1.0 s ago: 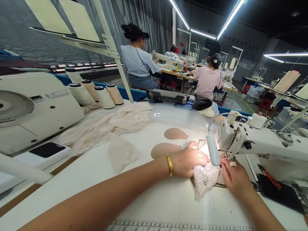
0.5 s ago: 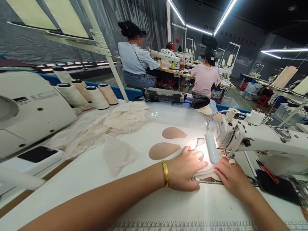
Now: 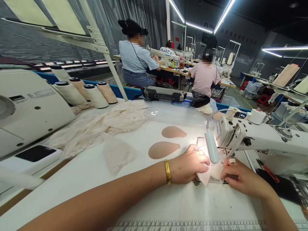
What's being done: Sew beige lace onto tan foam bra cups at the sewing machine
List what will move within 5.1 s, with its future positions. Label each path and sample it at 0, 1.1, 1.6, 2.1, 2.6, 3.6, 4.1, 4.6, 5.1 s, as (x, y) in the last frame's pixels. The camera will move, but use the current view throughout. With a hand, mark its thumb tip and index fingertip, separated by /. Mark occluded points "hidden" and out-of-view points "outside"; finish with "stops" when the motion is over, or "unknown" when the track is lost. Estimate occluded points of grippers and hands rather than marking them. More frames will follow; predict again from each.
foam bra cup with beige lace: (211, 168) (209, 162) (209, 163) (209, 162) (205, 158) (202, 147) stops
beige lace piece: (118, 154) (118, 154) (118, 154) (118, 154) (118, 154) (118, 154) (116, 157) (176, 212) (174, 206)
left hand: (195, 170)/(205, 174) (195, 161)/(204, 166) (194, 163)/(205, 168) (196, 163)/(201, 166) (202, 173)/(199, 177) (168, 184)/(174, 178) (112, 141)/(117, 147) (178, 216)/(174, 192) (175, 177)/(166, 180)
right hand: (227, 177)/(223, 182) (223, 161)/(221, 160) (223, 160)/(221, 159) (223, 162)/(221, 161) (216, 172)/(213, 177) (217, 171)/(213, 166) unknown

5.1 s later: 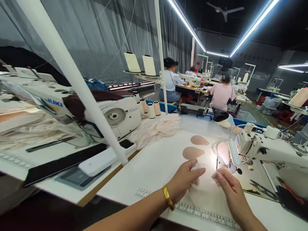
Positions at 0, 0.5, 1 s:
tan teardrop foam bra cup: (199, 140) (202, 141) (206, 147)
left hand: (207, 168)/(199, 172) (198, 143)/(201, 143) (207, 140)/(205, 145)
right hand: (218, 173)/(214, 182) (218, 169)/(219, 177) (220, 165)/(217, 173)

